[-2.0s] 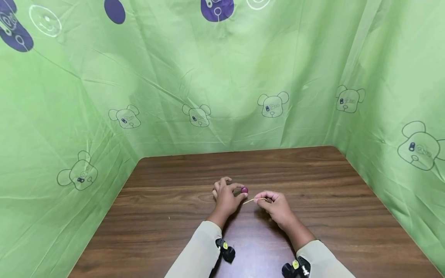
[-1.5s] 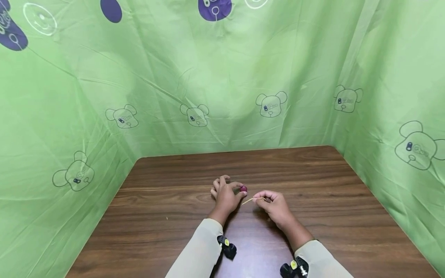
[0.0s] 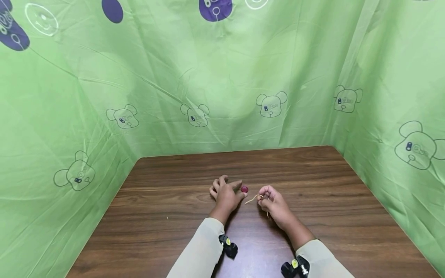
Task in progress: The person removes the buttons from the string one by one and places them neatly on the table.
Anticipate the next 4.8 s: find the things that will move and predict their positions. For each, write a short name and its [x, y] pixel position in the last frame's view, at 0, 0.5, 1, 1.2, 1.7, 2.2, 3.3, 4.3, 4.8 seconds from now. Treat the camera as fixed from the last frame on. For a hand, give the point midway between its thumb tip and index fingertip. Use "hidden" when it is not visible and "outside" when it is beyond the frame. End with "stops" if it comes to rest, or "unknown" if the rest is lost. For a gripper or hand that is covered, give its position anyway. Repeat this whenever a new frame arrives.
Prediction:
yellow string: [258, 195] [256, 197] [256, 198] [256, 198] [255, 199] [257, 202] stops
left hand: [243, 189] [239, 194] [243, 198] [243, 200] [242, 204] [242, 204] [247, 209] stops
right hand: [259, 201] [254, 195] [255, 197] [255, 198] [251, 200] [251, 204] [249, 207] stops

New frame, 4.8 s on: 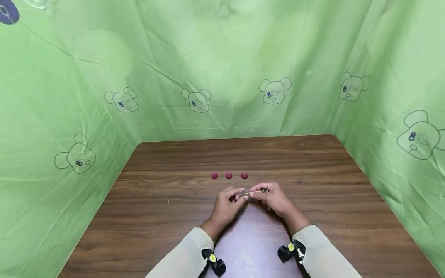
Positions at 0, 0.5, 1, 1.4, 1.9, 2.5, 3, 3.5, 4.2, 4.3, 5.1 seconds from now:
gray button: [245, 192] [243, 192] [236, 190] [234, 190] [229, 187] [218, 185] [216, 183] [214, 183] stops
left hand: [246, 197] [243, 196] [236, 193] [234, 193] [227, 190] [219, 187] [215, 185] [213, 186] stops
right hand: [249, 195] [250, 196] [251, 195] [251, 194] [251, 193] [251, 193] [256, 190] stops

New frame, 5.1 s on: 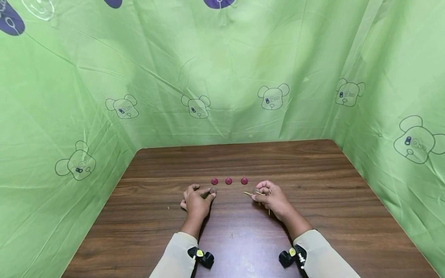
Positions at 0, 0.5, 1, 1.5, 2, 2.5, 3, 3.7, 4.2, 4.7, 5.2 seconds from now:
left hand: [211, 193] [211, 194] [212, 194] [212, 194] [211, 192] [215, 188] [221, 189] [230, 195] [235, 198] [242, 201] [247, 199]

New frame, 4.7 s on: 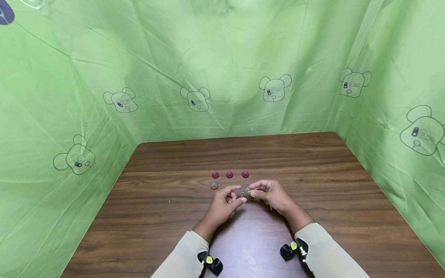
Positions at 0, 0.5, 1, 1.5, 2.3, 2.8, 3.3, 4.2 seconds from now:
gray button: [247, 191] [247, 190] [247, 190] [245, 190] [238, 187] [236, 187] [233, 186] [229, 184]
left hand: [243, 195] [248, 194] [249, 193] [247, 193] [239, 189] [237, 188] [233, 188] [230, 186]
right hand: [249, 192] [249, 192] [249, 191] [250, 192] [251, 192] [252, 191] [254, 189] [258, 189]

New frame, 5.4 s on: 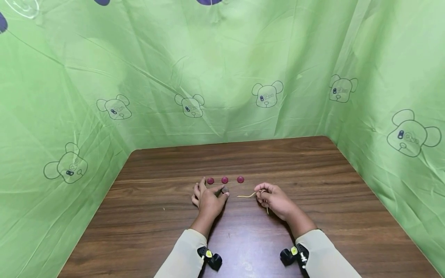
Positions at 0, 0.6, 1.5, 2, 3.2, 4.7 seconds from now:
left hand: [225, 192] [225, 192] [225, 192] [223, 191] [233, 192] [245, 201]

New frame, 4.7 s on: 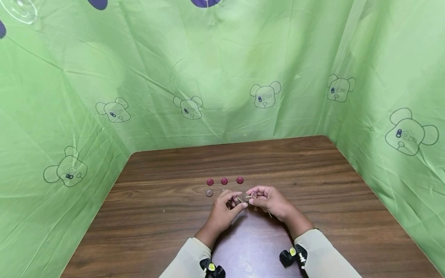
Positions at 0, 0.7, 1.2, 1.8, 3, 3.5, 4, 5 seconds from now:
yellow string: [250, 197] [252, 199] [252, 199] [253, 198] [254, 195] [255, 194] [257, 192] [263, 187]
gray button: [248, 197] [246, 199] [244, 199] [245, 199] [243, 197] [241, 196] [240, 195] [238, 193]
right hand: [248, 200] [246, 202] [248, 202] [249, 202] [254, 199] [256, 197] [260, 194] [264, 191]

